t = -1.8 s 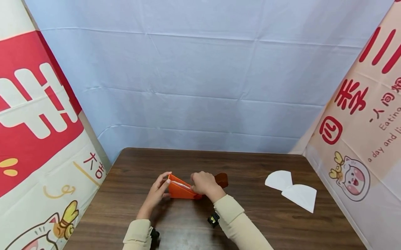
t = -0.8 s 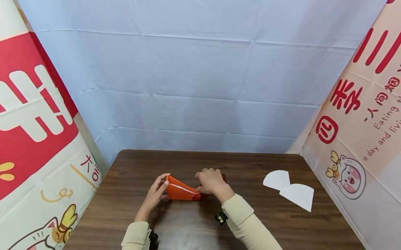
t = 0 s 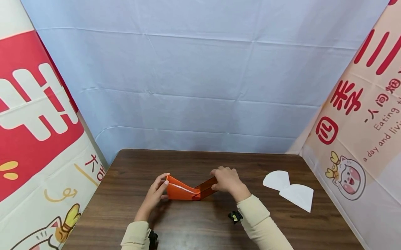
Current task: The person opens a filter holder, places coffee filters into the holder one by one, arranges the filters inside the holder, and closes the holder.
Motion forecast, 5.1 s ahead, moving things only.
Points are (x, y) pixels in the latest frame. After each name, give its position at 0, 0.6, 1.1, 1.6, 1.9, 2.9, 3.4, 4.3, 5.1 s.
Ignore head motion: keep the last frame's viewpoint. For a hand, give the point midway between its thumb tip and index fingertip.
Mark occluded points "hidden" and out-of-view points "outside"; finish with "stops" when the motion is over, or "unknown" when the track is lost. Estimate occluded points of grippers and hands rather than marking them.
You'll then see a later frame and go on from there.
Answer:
right hand: (215, 181) (222, 181) (233, 183) (246, 185) (256, 187) (277, 188) (286, 187) (291, 190) (293, 187)

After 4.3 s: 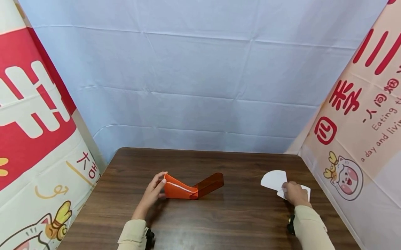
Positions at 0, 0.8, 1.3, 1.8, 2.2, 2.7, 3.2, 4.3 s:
white paper coffee filter: (297, 194) (293, 195) (283, 195) (276, 185) (274, 178) (274, 179) (272, 176) (248, 168)
right hand: (289, 190) (291, 187) (288, 181) (285, 174) (282, 170) (283, 170) (284, 168) (262, 163)

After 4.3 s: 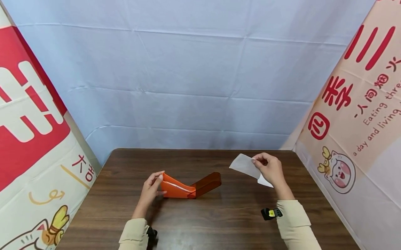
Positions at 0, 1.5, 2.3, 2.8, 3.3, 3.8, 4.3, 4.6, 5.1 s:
white paper coffee filter: (245, 166) (215, 163) (201, 163) (194, 166) (189, 168) (188, 174) (185, 177) (183, 178) (180, 181)
right hand: (258, 160) (228, 157) (215, 158) (208, 160) (203, 162) (200, 168) (196, 171) (194, 172) (190, 175)

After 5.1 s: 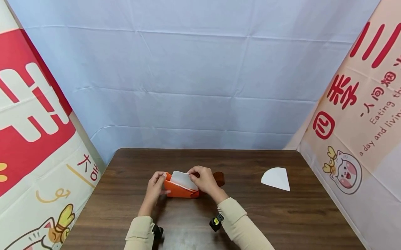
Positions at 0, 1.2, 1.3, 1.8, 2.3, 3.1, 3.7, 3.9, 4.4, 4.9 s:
right hand: (193, 175) (186, 185) (186, 185) (186, 186) (186, 186) (191, 186) (208, 177) (213, 175) (222, 172) (228, 170)

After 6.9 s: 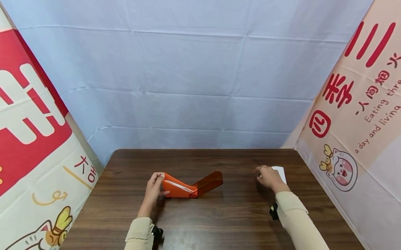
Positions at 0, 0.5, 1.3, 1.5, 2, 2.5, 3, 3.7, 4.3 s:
white paper coffee filter: (278, 174) (278, 174) (278, 176) (278, 177) (274, 180) (272, 182) (267, 180) (262, 172) (261, 172)
right hand: (260, 174) (264, 174) (266, 177) (265, 176) (266, 176) (269, 175) (272, 171) (269, 162) (268, 163)

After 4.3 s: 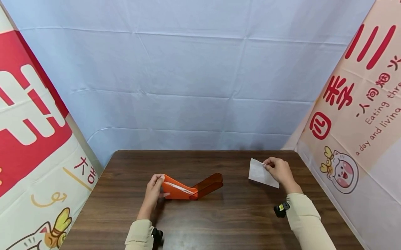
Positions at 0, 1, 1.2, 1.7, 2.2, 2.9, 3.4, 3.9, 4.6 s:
white paper coffee filter: (262, 174) (252, 172) (249, 171) (240, 169) (233, 167) (223, 166) (215, 165) (209, 164) (200, 167)
right hand: (268, 164) (262, 166) (259, 165) (253, 164) (246, 160) (236, 159) (228, 160) (222, 158) (213, 161)

